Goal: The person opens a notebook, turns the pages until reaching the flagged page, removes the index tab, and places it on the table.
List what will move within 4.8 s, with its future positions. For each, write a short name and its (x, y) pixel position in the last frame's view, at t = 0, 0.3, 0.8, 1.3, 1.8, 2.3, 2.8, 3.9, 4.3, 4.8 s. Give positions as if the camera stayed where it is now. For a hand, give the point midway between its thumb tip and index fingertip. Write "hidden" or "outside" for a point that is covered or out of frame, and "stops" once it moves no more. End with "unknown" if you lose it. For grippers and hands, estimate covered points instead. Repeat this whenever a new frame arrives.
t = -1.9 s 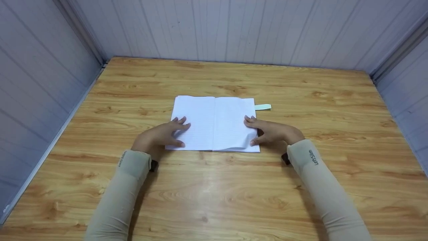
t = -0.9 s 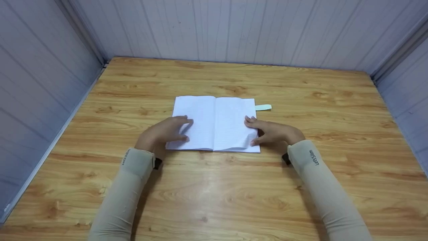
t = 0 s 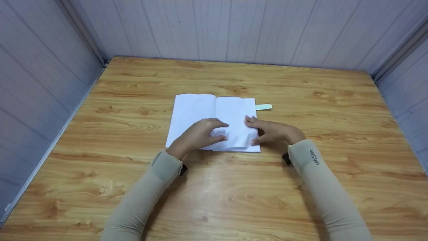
left hand: (225, 131) (234, 137) (241, 143) (241, 145) (240, 141) (238, 133) (229, 117) (197, 109) (196, 111) (193, 115)

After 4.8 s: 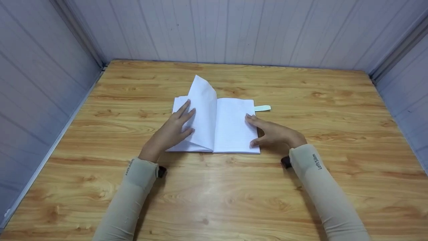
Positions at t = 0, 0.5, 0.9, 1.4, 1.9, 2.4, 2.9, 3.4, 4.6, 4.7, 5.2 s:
left hand: (192, 118) (190, 126) (186, 133) (181, 136) unknown

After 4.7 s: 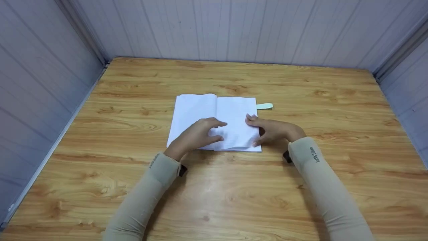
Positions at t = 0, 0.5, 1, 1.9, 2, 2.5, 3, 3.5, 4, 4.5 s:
left hand: (223, 131) (237, 139) (242, 143) (239, 138) (239, 136) (233, 124) (219, 111) (206, 107) (200, 109) (194, 119)

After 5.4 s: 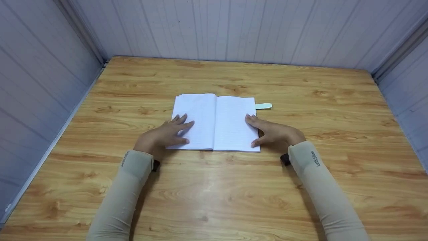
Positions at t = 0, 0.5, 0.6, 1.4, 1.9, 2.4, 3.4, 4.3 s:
left hand: (189, 130) (185, 131) (185, 131) (185, 132) (185, 131) (185, 131) (202, 128) (238, 141)

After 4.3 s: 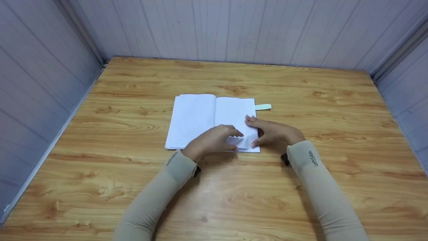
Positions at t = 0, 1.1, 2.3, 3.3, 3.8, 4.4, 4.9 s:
left hand: (238, 142) (236, 139) (215, 108) (201, 113) (197, 125) (188, 131) (185, 133)
right hand: (246, 131) (247, 131) (247, 121) (245, 125) unknown

